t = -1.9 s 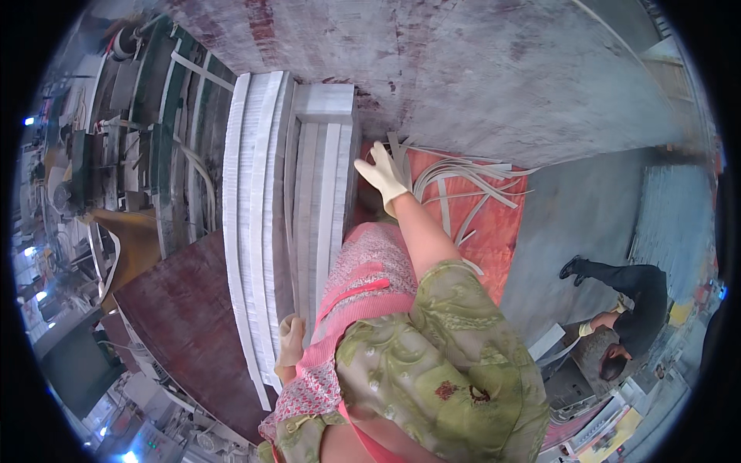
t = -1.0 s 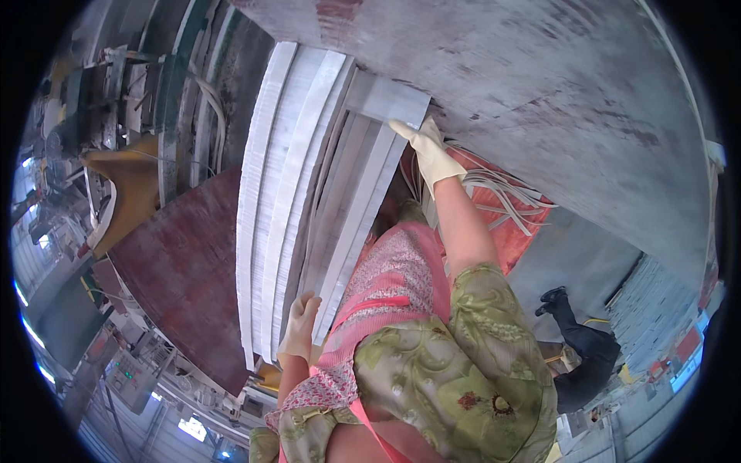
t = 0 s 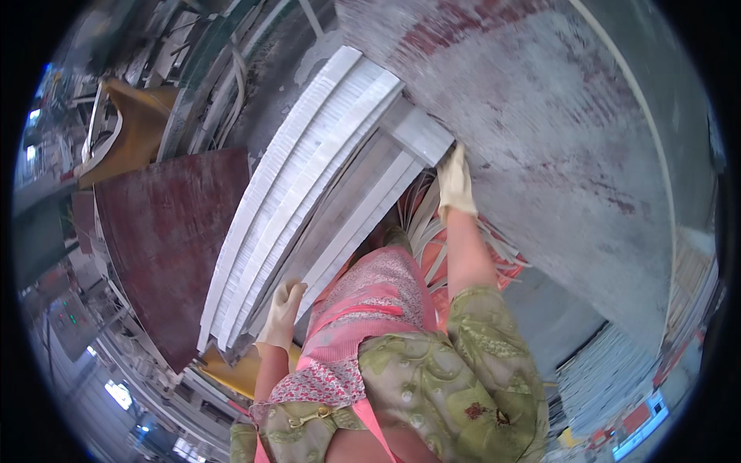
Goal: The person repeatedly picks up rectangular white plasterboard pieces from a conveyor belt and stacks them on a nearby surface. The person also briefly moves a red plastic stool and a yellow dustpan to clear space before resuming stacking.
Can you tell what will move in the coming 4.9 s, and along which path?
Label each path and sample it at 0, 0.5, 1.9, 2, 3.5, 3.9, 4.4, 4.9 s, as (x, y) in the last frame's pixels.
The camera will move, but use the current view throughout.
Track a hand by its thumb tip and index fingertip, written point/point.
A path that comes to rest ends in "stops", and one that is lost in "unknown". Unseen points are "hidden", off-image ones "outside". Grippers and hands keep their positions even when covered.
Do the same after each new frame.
left hand: (303, 290)/(299, 285) (311, 311)/(312, 305) (310, 336)/(315, 332) (309, 337)/(314, 332) (356, 372)/(361, 365) (353, 393)/(357, 388) (340, 395)/(342, 391) (306, 398)/(309, 394)
right hand: (472, 171)/(458, 156) (401, 215)/(403, 211) (260, 236)/(251, 218) (257, 243)/(248, 224) (228, 375)/(238, 367) (245, 391)/(254, 383) (246, 389)/(252, 383) (242, 360)/(249, 355)

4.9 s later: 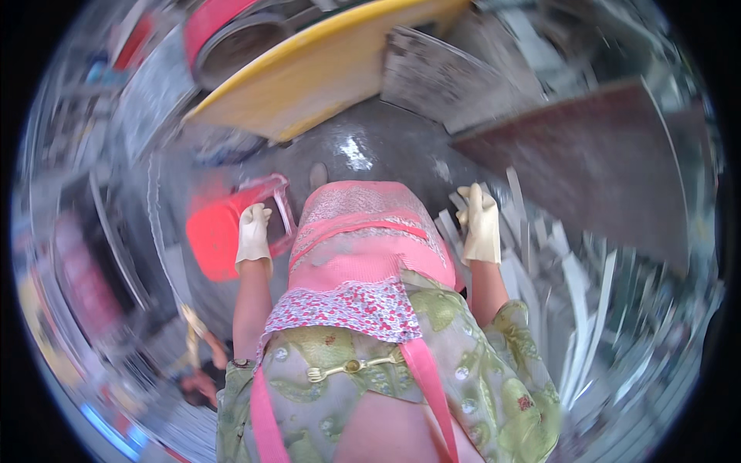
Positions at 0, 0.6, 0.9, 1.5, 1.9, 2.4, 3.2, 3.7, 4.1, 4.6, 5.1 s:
red plastic stool: (229, 231) (229, 231) (229, 231) (229, 231) (229, 231) (229, 231) (229, 231) (239, 230) (236, 229) (243, 233) (211, 306)
left hand: (260, 206)/(264, 205) (249, 131)/(247, 137) (275, 123)/(274, 128) (280, 110)/(279, 116) (274, 128)/(275, 135) (261, 225)/(269, 233) (226, 268)/(232, 266) (233, 229)/(231, 230) (231, 243)/(227, 244) (217, 294)/(217, 293) (199, 352)/(196, 347)
right hand: (477, 187)/(463, 193) (321, 292)/(314, 290) (312, 281)/(305, 279) (401, 252)/(388, 252) (411, 247)/(401, 257) (458, 172)/(453, 181) (389, 231)/(395, 236) (391, 237)/(399, 235) (324, 206)/(326, 195) (390, 205)/(398, 212) (460, 275)/(460, 278)

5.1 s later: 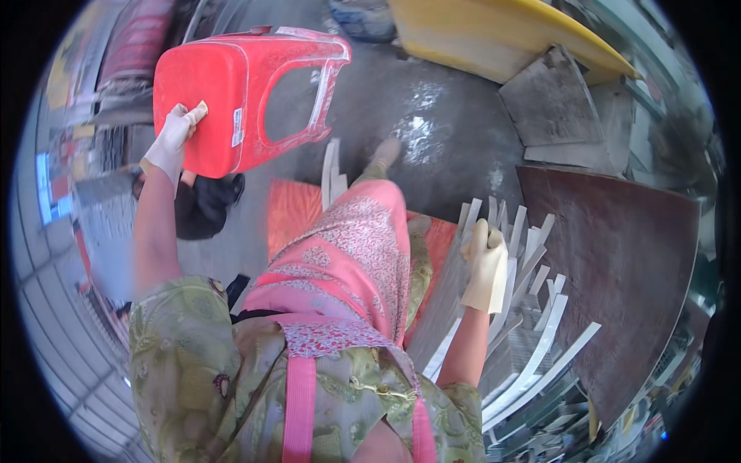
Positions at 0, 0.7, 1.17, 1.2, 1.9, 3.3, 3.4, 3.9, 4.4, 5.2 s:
red plastic stool: (243, 98) (237, 273) (272, 299) (272, 300) (276, 309) (268, 300) stops
large dark red plywood board: (614, 278) (614, 278) (614, 278) (614, 278) (614, 278) (597, 262) (599, 253) (590, 261) (589, 280) (588, 277)
left hand: (200, 114)/(200, 112) (226, 277)/(219, 280) (275, 328)/(266, 326) (276, 329)/(268, 327) (275, 338)/(271, 337) (240, 289)/(240, 287) (241, 300)/(241, 299) (240, 293)/(240, 294) (253, 285)/(252, 286) (257, 278)/(258, 275)
right hand: (480, 222)/(472, 231) (387, 223)/(398, 237) (373, 216)/(393, 229) (374, 215)/(394, 228) (435, 206)/(445, 177) (690, 190)/(705, 178) (684, 179)/(697, 171) (687, 194)/(687, 201) (678, 223)/(677, 237) (672, 224)/(671, 238)

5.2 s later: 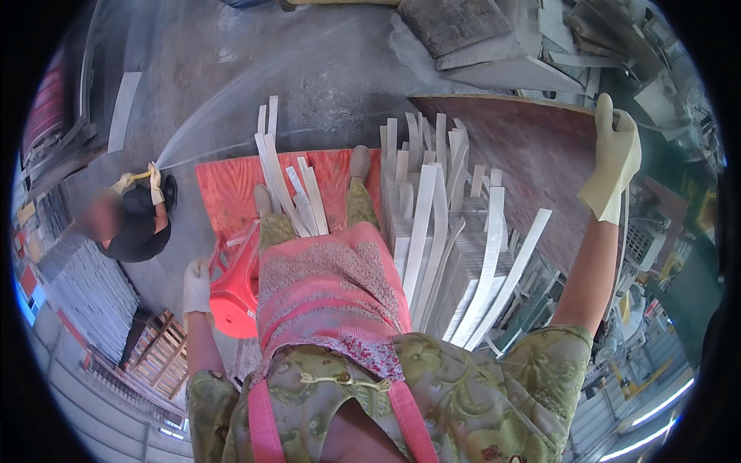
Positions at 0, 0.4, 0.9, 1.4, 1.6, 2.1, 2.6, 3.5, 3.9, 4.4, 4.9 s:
large dark red plywood board: (527, 168) (545, 154) (569, 71) (547, 84) (552, 69) (584, 88) (577, 113) (562, 106) (558, 97) (550, 84) (545, 89)
grey square slab: (455, 22) (455, 22) (455, 22) (452, 3) (426, 9) outside outside (403, 9) (419, 7) (442, 1) (465, 3)
left hand: (204, 263)/(205, 260) (217, 175)/(220, 169) (426, 14)/outside (473, 18)/outside (459, 13)/(457, 12) outside outside outside outside (423, 2)/outside outside
right hand: (602, 96)/(606, 114) (591, 87)/(598, 104) (568, 91)/(586, 106) (579, 102)/(595, 113) (572, 101)/(590, 106) (572, 89)/(587, 101) (573, 78)/(587, 95) (573, 83)/(587, 95) (581, 103)/(590, 93) (588, 110)/(598, 100) (590, 117)/(598, 107)

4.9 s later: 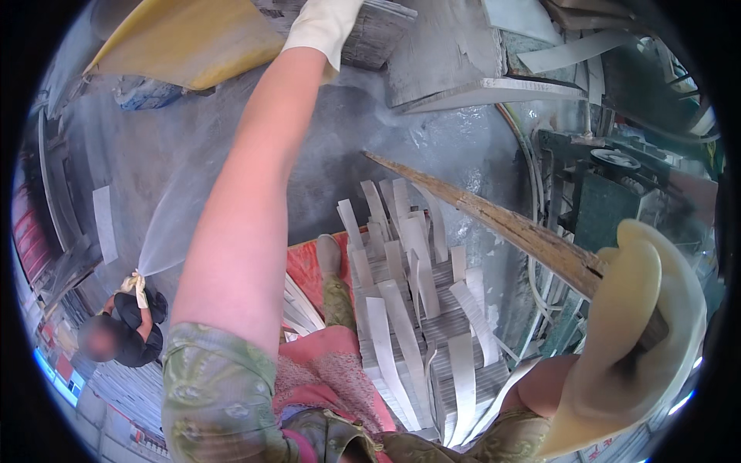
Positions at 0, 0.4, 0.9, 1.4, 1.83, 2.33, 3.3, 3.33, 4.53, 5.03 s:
large dark red plywood board: (509, 228) (509, 210) (519, 198) (559, 170) (558, 185) (557, 176) (549, 181) (549, 182) (555, 193) (555, 193)
grey square slab: (353, 28) (315, 44) (315, 44) (292, 134) (312, 91) (354, 23) stops
left hand: outside (259, 70)/(259, 37) (236, 350)/(228, 332) (317, 150)/(316, 138) (329, 92)/(327, 87) (330, 20)/(322, 11) (229, 355)/(233, 347) (231, 356)/(235, 348) (183, 394)/(190, 385) (119, 293)/(131, 311)
right hand: (618, 287)/(642, 242) (610, 214)/(633, 201) (582, 219)/(618, 210) (624, 96)/(643, 96) (661, 114)/(679, 119) (664, 109)/(672, 106) (663, 75)/(669, 73) (664, 76)/(671, 72) (454, 392)/(434, 392) (459, 401)/(418, 392)

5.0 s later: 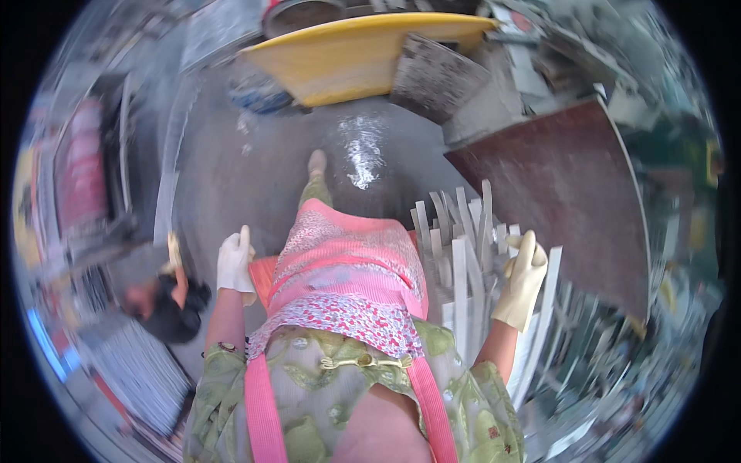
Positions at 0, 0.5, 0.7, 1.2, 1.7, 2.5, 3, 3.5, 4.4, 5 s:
left hand: (245, 226)/(247, 247) (213, 152)/(215, 158) (207, 153)/(208, 159) (261, 77)/(261, 82) outside outside outside outside outside (246, 6)/outside
right hand: (529, 233)/(509, 243) (368, 223)/(361, 230) (352, 240)/(343, 245) (300, 249)/(292, 247) (311, 240)/(304, 239) (317, 204)/(309, 204) (299, 214)/(291, 213) (316, 242)/(309, 244) (368, 208)/(361, 214) (315, 15)/(325, 10)

